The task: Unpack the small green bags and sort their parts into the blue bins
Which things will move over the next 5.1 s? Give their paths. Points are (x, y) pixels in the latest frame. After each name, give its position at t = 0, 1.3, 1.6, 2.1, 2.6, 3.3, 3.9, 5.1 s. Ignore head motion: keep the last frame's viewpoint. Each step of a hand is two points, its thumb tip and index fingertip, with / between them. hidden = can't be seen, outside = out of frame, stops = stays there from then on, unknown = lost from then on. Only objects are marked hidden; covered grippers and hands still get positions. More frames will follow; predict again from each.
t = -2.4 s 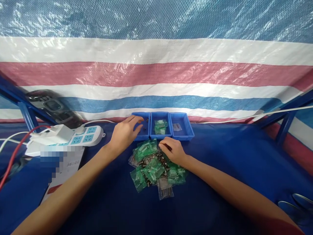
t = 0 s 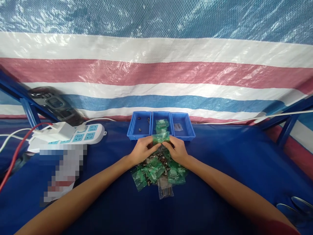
small green plastic bag: (161, 138) (158, 144) (161, 138) (161, 138) (161, 139) (158, 141) (160, 141) (162, 140)

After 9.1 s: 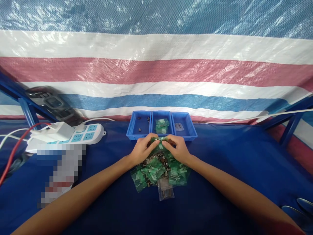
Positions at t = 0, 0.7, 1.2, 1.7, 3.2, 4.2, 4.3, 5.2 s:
left hand: (158, 141)/(159, 139) (159, 139)/(159, 138) (159, 139)/(159, 138) (158, 139)/(159, 138) (156, 140)/(158, 137) (156, 140)/(156, 143) (156, 141)/(156, 144) (157, 141)/(155, 148)
right hand: (163, 142)/(167, 147) (165, 140)/(170, 146) (166, 139)/(168, 146) (166, 138)/(167, 144) (169, 137)/(163, 142) (164, 143)/(165, 146) stops

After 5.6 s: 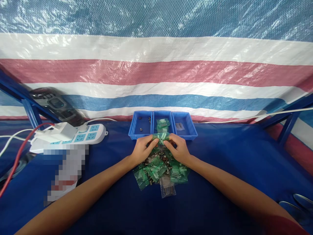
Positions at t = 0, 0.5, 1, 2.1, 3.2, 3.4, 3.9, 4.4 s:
left hand: (158, 140)/(157, 147) (159, 142)/(160, 139) (158, 143)/(159, 141) (159, 142)/(159, 139) (159, 141)/(157, 144) (160, 142)/(158, 144) (162, 144)/(160, 142) (160, 143)/(157, 144)

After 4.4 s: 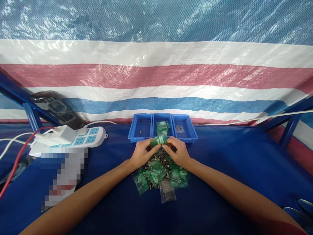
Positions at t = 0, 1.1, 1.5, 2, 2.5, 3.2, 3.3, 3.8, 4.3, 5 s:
small green plastic bag: (159, 141) (159, 143) (159, 142) (159, 142) (158, 143) (159, 145) (160, 145) (167, 126) (163, 127) (163, 127)
left hand: (160, 146)/(157, 147) (158, 144)/(158, 142) (160, 146)/(159, 140) (160, 146)/(158, 144) (160, 147)/(161, 143) (161, 147)/(160, 147) (160, 147)/(160, 145) (156, 143)/(153, 136) (153, 140)/(152, 136) (162, 147)/(163, 144)
right hand: (164, 146)/(166, 148) (163, 147)/(165, 150) (164, 147)/(166, 150) (164, 148)/(165, 149) (165, 146)/(164, 146) (164, 148)/(169, 152) (164, 148)/(169, 152) (172, 132)/(172, 133) (156, 162)/(155, 161) (166, 143)/(164, 144)

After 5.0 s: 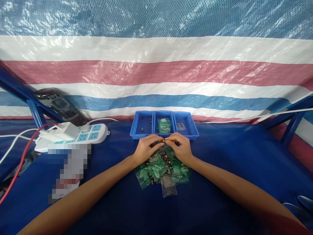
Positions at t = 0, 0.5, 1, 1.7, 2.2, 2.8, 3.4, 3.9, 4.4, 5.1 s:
left hand: (163, 144)/(165, 140) (163, 144)/(164, 140) (163, 145)/(164, 141) (159, 141)/(161, 136) (158, 142)/(160, 136) (158, 143)/(161, 139) (158, 143)/(160, 139) (161, 144)/(163, 140) (160, 143)/(162, 140) (159, 142)/(160, 139)
right hand: (167, 140)/(165, 141) (167, 140)/(165, 141) (166, 141)/(166, 143) (166, 141)/(165, 145) (166, 142)/(163, 142) (163, 146)/(162, 144) (164, 144)/(163, 143) (166, 142)/(164, 141) stops

